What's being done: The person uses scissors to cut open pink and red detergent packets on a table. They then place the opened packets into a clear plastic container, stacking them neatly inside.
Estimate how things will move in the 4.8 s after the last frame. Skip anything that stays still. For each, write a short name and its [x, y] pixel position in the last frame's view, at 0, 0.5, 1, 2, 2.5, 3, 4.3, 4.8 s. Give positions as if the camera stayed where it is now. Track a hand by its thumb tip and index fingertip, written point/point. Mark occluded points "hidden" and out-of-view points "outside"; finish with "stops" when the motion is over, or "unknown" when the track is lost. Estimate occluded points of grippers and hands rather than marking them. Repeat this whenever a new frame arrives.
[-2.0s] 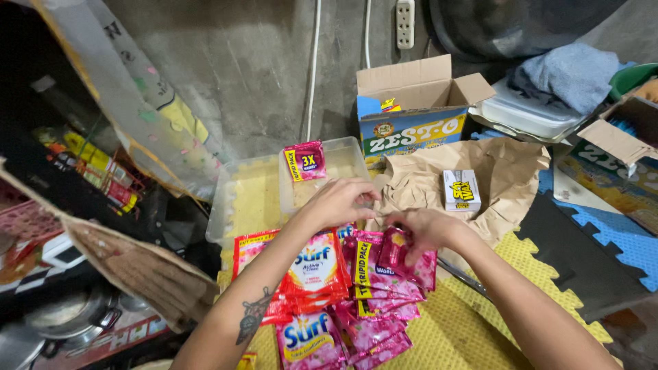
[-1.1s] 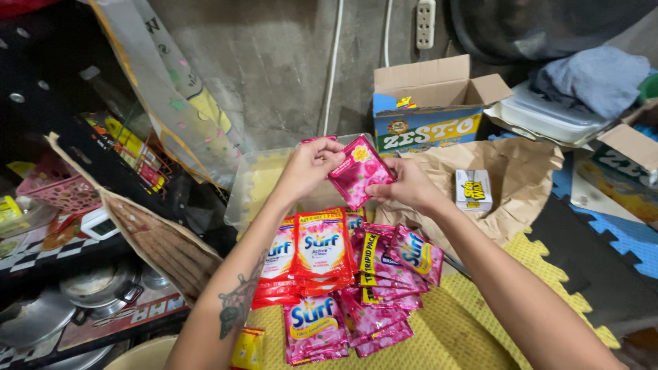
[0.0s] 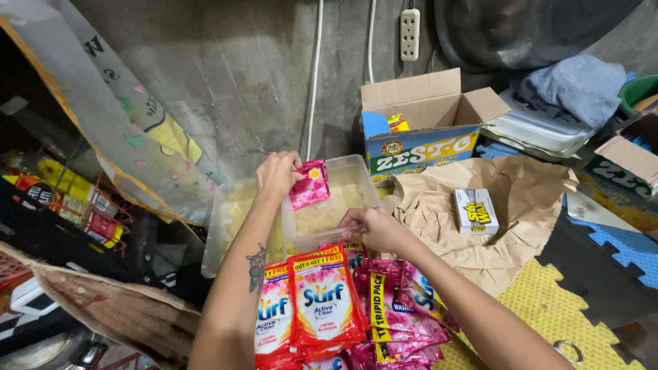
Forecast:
pink Surf packet: [424, 292] [424, 292] [424, 292] [467, 333] [403, 262] [346, 203] [311, 187] [309, 184]
left hand: [303, 178]/[296, 167] [326, 199]/[309, 190] [362, 206]/[358, 193] [385, 294]/[383, 274] [369, 254]/[376, 233] [347, 223]/[344, 203] [294, 181]/[300, 167] [315, 207]/[314, 205]
right hand: [346, 236]/[345, 228] [346, 238]/[345, 228] [399, 253]/[395, 246] [453, 324]/[437, 294] [421, 250]/[417, 247] [365, 206]/[369, 197] [342, 209]/[342, 199] [346, 208]/[344, 201]

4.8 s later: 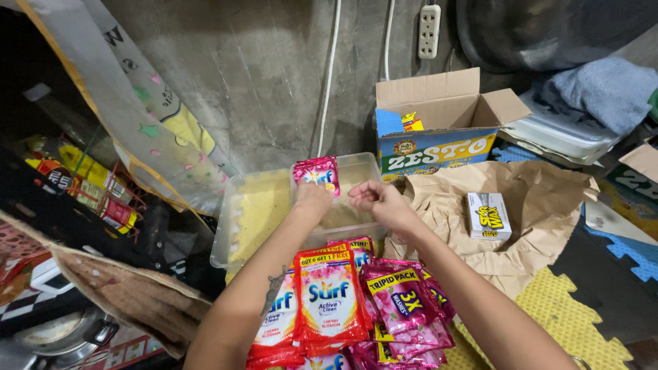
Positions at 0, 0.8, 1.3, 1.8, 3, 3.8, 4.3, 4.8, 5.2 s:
pink Surf packet: [319, 178] [322, 192] [322, 192] [322, 192] hidden hidden hidden hidden hidden
pink 3X Tripid Pack packet: [399, 298] [407, 302] [387, 244] [360, 216] [323, 183] [318, 182] [323, 193] stops
pink floral detergent packet: hidden hidden [392, 295] [392, 295] [392, 295] [392, 295] [392, 300] [401, 280] [379, 233]
left hand: [324, 201]/[323, 199] [370, 233]/[372, 217] [378, 260]/[377, 233] [339, 221]/[343, 219] [313, 185]/[311, 169] [324, 209]/[330, 203] [361, 220]/[367, 204] [390, 266]/[390, 242] [369, 234]/[354, 208]
right hand: [354, 204]/[352, 196] [412, 309]/[394, 275] [389, 218]/[390, 214] [377, 215]/[376, 197] [353, 212]/[358, 206] [359, 215]/[360, 211] [398, 298]/[390, 265] [387, 240]/[387, 235] [387, 239]/[379, 218]

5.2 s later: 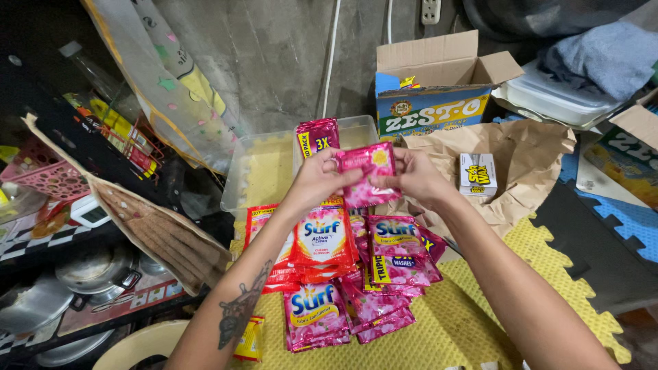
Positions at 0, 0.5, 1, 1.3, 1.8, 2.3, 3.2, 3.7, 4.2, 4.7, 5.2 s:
pink floral detergent packet: [367, 175] [340, 137] [324, 147] [322, 143] [321, 144] [321, 144] [321, 139] [321, 143] [321, 143] [321, 143] hidden
pink Surf packet: [396, 235] [396, 235] [396, 235] [396, 235] [396, 235] [396, 235] [396, 235] [400, 236] [408, 230] [358, 164] [346, 154]
left hand: [358, 175]/[347, 156] [329, 132]/[329, 121] [316, 147]/[312, 138] [324, 162]/[328, 157] [330, 168]/[330, 169] [324, 169]/[323, 163] [332, 163]/[332, 157] [366, 168]/[371, 162] [365, 194]/[366, 184] [362, 178]/[356, 156] [328, 148]/[326, 150]
right hand: [374, 181]/[368, 164] [364, 146]/[365, 141] [355, 169]/[357, 165] [354, 169]/[356, 165] [352, 171]/[356, 167] [353, 171]/[356, 168] [355, 173]/[357, 169] [393, 223]/[390, 215] [395, 225]/[393, 213] [377, 179]/[378, 157] [364, 176]/[371, 166]

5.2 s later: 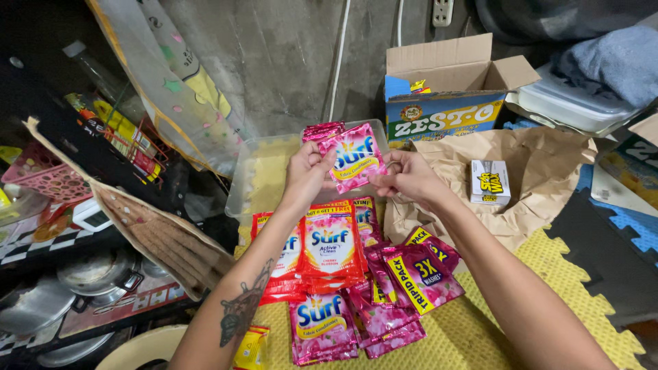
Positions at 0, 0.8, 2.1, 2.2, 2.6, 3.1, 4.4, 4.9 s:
pink Surf packet: [353, 157] [328, 153] [328, 146] [327, 144] [335, 146] [325, 140] [339, 144] [333, 152]
left hand: [334, 151]/[332, 153] [317, 148]/[311, 143] [332, 177]/[336, 165] [333, 180]/[335, 173] [323, 150]/[332, 135] [342, 164]/[349, 158] [326, 146]/[337, 127] [425, 283]/[417, 235]
right hand: [371, 180]/[377, 169] [362, 165]/[356, 155] [356, 166]/[355, 161] [356, 166]/[356, 162] [356, 165]/[357, 160] [358, 165]/[357, 161] [390, 166]/[389, 158] [407, 185]/[405, 179]

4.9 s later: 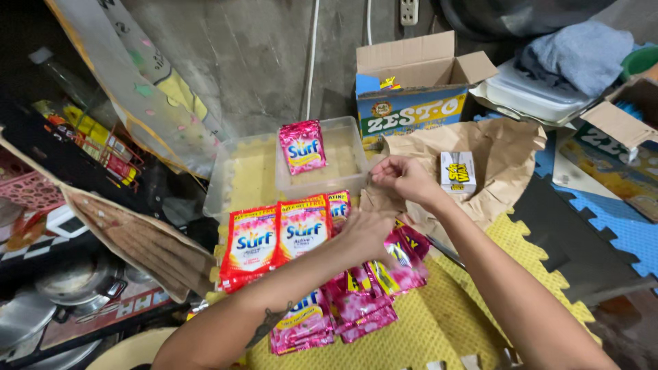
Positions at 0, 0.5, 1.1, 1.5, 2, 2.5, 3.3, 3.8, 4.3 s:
pink 3X Tripid Pack packet: [395, 267] [359, 176] [317, 144] [303, 161] [300, 152] [299, 150] [301, 150] [300, 151] [302, 143]
left hand: [395, 272]/[387, 227] [359, 166]/[357, 158] [309, 136]/[306, 120] [286, 150]/[289, 141] [301, 179]/[303, 179] [298, 183]/[298, 174] [296, 179]/[295, 171] [296, 176]/[295, 170] [310, 166]/[316, 162]
right hand: [377, 181]/[375, 175] [376, 187]/[371, 169] [334, 159]/[335, 148] [322, 164]/[329, 161] [316, 156]/[327, 156] [313, 171]/[315, 167] [310, 177]/[312, 171] [314, 177]/[315, 176] [331, 154]/[325, 155]

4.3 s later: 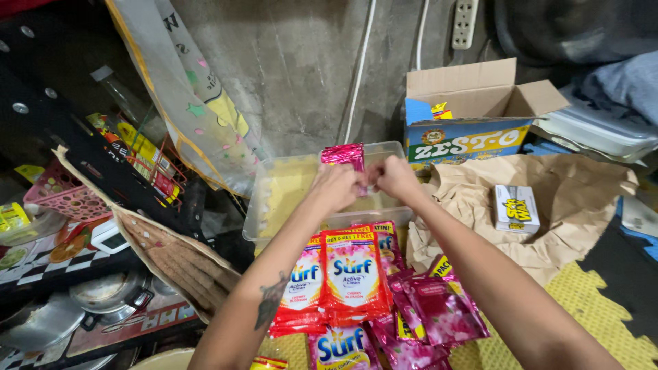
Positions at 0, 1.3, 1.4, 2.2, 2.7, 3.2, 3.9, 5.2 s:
pink floral detergent packet: [447, 309] [393, 202] [388, 202] [360, 180] [345, 188] [343, 175] [341, 173] [354, 185]
left hand: [358, 192]/[364, 188] [385, 198]/[377, 187] [386, 213]/[373, 193] [347, 169]/[345, 160] [329, 173]/[331, 159] [346, 206]/[345, 208] [342, 202]/[345, 203] [457, 297]/[434, 236]
right hand: [378, 179]/[371, 179] [412, 212]/[410, 206] [407, 204]/[407, 203] [371, 185]/[371, 181] [370, 191]/[369, 192] [362, 184]/[370, 183] [356, 193]/[362, 190] [445, 205]/[450, 220]

